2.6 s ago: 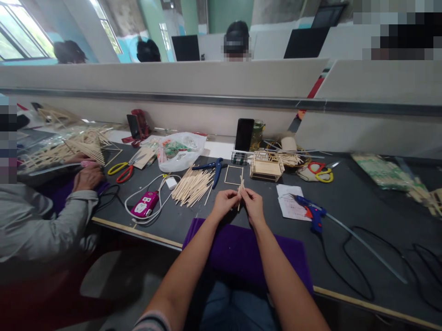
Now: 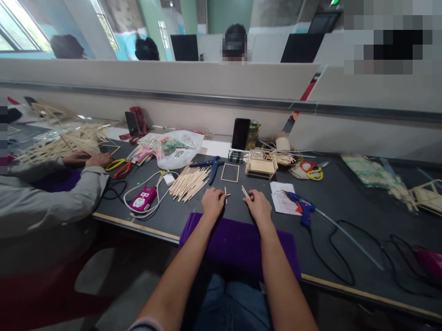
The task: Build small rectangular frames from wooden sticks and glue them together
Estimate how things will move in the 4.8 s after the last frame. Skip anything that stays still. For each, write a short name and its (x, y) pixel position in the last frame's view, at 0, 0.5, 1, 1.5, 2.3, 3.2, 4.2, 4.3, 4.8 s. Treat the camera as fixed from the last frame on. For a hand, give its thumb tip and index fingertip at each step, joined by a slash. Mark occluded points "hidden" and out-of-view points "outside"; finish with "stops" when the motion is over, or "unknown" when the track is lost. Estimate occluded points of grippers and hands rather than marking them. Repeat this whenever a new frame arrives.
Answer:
wooden stick: (245, 193) (240, 202) (241, 201) (242, 200) (241, 197) hidden (241, 203) stops
wooden stick: (227, 196) (230, 193) hidden hidden (225, 192) (229, 194) (204, 193) (202, 192) hidden
left hand: (226, 195)/(224, 197) (227, 197)/(229, 198) (234, 200)/(233, 198) (235, 201)/(232, 201) (221, 195)/(221, 197) (234, 194)/(230, 189) (214, 192)/(213, 192) (225, 196)/(224, 198) (231, 200)/(229, 203)
right hand: (245, 198)/(248, 194) (244, 201)/(242, 197) (237, 203)/(234, 200) (239, 204)/(239, 205) (236, 203)/(234, 204) (232, 193)/(231, 194) (247, 201)/(248, 201) (249, 202)/(250, 205) (245, 201)/(241, 198)

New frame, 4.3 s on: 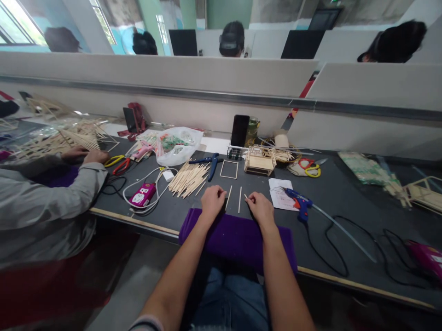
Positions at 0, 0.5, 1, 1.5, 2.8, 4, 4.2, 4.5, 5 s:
wooden stick: (240, 200) (240, 199) (242, 194) (248, 194) (249, 201) stops
wooden stick: (247, 197) hidden hidden hidden (233, 178) (241, 186) stops
left hand: (223, 192)/(222, 194) (230, 196)/(227, 199) (229, 195)/(227, 199) (230, 195)/(227, 198) (223, 178)/(223, 180) (232, 183)/(233, 183) stops
right hand: (247, 198)/(248, 201) (243, 196)/(239, 194) (243, 199)/(241, 196) (248, 199)/(246, 196) (246, 180)/(242, 181) (252, 187)/(249, 184) stops

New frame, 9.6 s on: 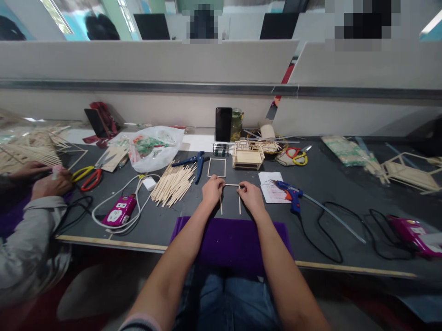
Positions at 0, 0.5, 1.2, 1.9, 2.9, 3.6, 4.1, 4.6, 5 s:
left hand: (223, 184)/(226, 185) (221, 186)/(224, 184) (220, 183)/(224, 185) (220, 184)/(223, 186) (221, 185)/(224, 185) (214, 186)/(214, 181) (222, 189)/(220, 184) unknown
right hand: (239, 189)/(238, 185) (239, 189)/(238, 185) (239, 189)/(237, 185) (239, 189)/(238, 185) (238, 189)/(236, 185) (232, 187)/(224, 182) (186, 201)/(181, 198) unknown

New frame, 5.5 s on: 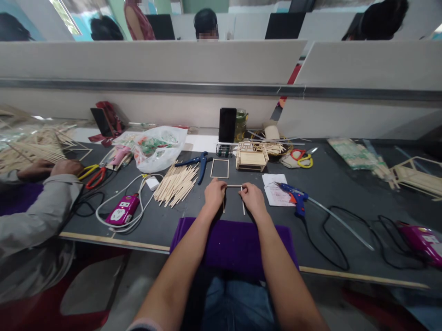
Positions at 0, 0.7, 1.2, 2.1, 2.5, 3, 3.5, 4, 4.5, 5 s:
wooden stick model bench: hidden hidden (143, 235) (143, 235) (143, 235) (139, 240) (152, 228) (216, 188) (222, 188) (219, 200)
left hand: (225, 186)/(227, 186) (225, 186)/(227, 184) (224, 184)/(226, 184) (220, 199)/(223, 196) (164, 271)/(160, 267) (135, 269)/(126, 262) (151, 261)/(144, 251) (205, 202)/(198, 192) (209, 197)/(201, 193) (214, 212)/(212, 206)
right hand: (241, 192)/(240, 188) (240, 186)/(237, 185) (240, 184)/(236, 184) (231, 183)/(227, 182) (168, 212)/(167, 203) (153, 214)/(157, 217) (185, 202)/(189, 202) (237, 191)/(238, 188) (242, 193)/(240, 188) (221, 204)/(212, 198)

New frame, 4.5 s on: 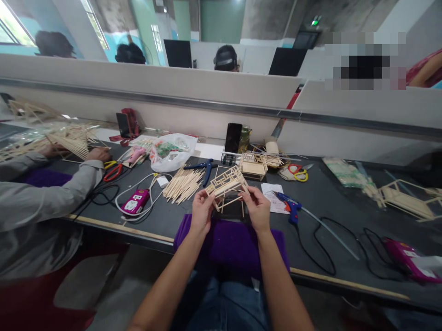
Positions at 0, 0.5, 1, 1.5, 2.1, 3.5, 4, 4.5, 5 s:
wooden stick model bench: (227, 187) (225, 195) (227, 201) (224, 188) (224, 192) (222, 183) (238, 183) (237, 185) (218, 182)
left hand: (215, 194)/(208, 191) (218, 207)/(216, 203) (221, 200)/(216, 194) (218, 193)/(211, 196) (208, 198)/(210, 193) (219, 197)/(206, 185) (228, 199)/(215, 187) (227, 199)/(215, 186) (219, 195)/(207, 191)
right hand: (243, 193)/(242, 189) (226, 198)/(219, 193) (242, 187)/(236, 178) (225, 206)/(248, 181) (237, 207)/(241, 172) (243, 205)/(238, 210) (239, 207)/(236, 208) (239, 208)/(236, 209) (289, 208)/(295, 211)

